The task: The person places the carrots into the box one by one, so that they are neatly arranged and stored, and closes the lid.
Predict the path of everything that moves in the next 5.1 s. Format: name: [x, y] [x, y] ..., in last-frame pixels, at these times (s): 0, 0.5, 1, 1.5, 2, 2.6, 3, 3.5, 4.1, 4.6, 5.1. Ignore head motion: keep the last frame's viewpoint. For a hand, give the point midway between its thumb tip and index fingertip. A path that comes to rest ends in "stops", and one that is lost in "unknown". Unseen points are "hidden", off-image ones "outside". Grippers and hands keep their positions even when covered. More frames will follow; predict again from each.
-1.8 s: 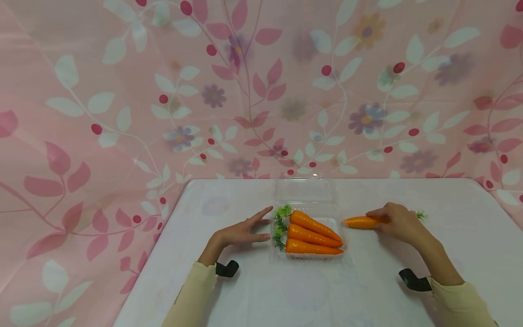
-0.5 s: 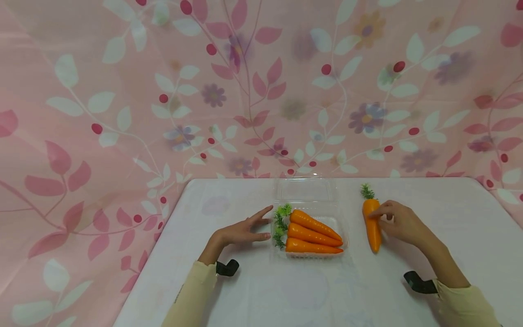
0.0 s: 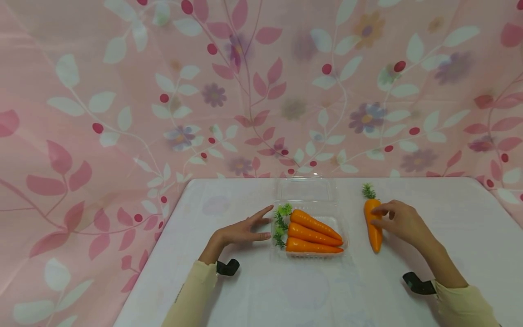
orange toy carrot with green leaves: [373, 223] [375, 223] [375, 222] [375, 222] [376, 221] [377, 218] [373, 214] [364, 213] [352, 212] [340, 213] [329, 214]
right hand: [372, 221] [375, 220] [378, 223] [378, 225] [379, 223] [379, 220] [373, 216] [364, 214] [351, 214] [340, 215] [329, 217]

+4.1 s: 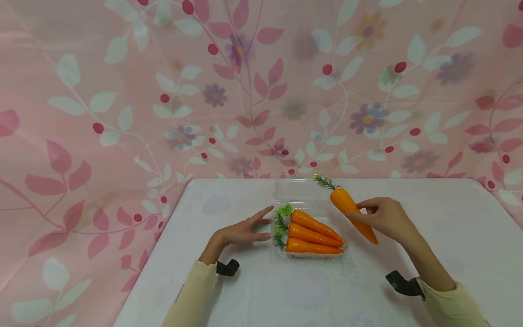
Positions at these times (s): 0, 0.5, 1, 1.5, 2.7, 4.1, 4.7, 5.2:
orange toy carrot with green leaves: [352, 213] [341, 213] [330, 215] [321, 220] [311, 233] stops
right hand: [352, 214] [340, 216] [330, 217] [320, 221] [311, 235] [309, 239] stops

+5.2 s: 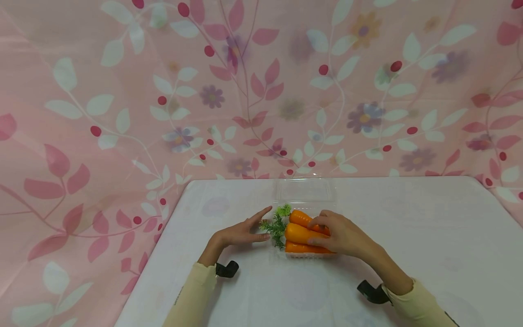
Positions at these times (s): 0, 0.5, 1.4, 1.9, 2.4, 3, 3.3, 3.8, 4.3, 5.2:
right hand: [307, 240] [308, 239] [312, 236] [322, 219] [329, 202] [334, 186] [336, 186] [336, 189] [336, 188] [338, 178]

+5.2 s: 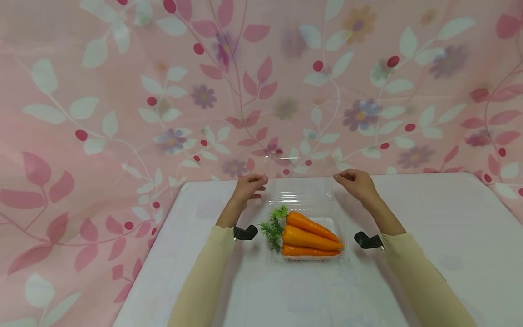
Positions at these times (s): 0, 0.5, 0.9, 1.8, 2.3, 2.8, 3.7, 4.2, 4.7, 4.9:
clear plastic box with hinged lid: [305, 222] [306, 220] [305, 221] [306, 224] [306, 229] [306, 231] [307, 235] stops
left hand: [265, 179] [263, 178] [263, 181] [261, 199] [260, 210] [260, 221] [262, 237] [267, 246] [265, 253] [267, 261]
right hand: [335, 177] [337, 178] [338, 184] [344, 200] [346, 210] [347, 219] [347, 234] [348, 235] [349, 248] [351, 252]

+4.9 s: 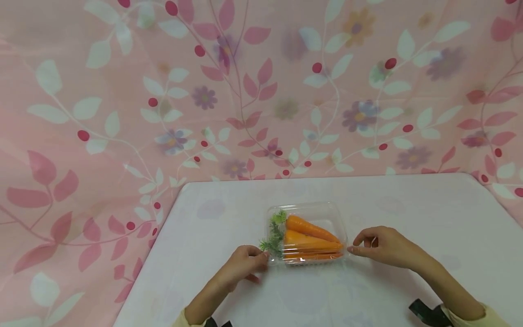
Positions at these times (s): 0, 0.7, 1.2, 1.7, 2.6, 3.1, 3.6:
clear plastic box with hinged lid: [307, 235] [306, 224] stops
left hand: [268, 260] [268, 244] [269, 245] [270, 246] [270, 243] [268, 241] [266, 240]
right hand: [350, 251] [344, 247] stops

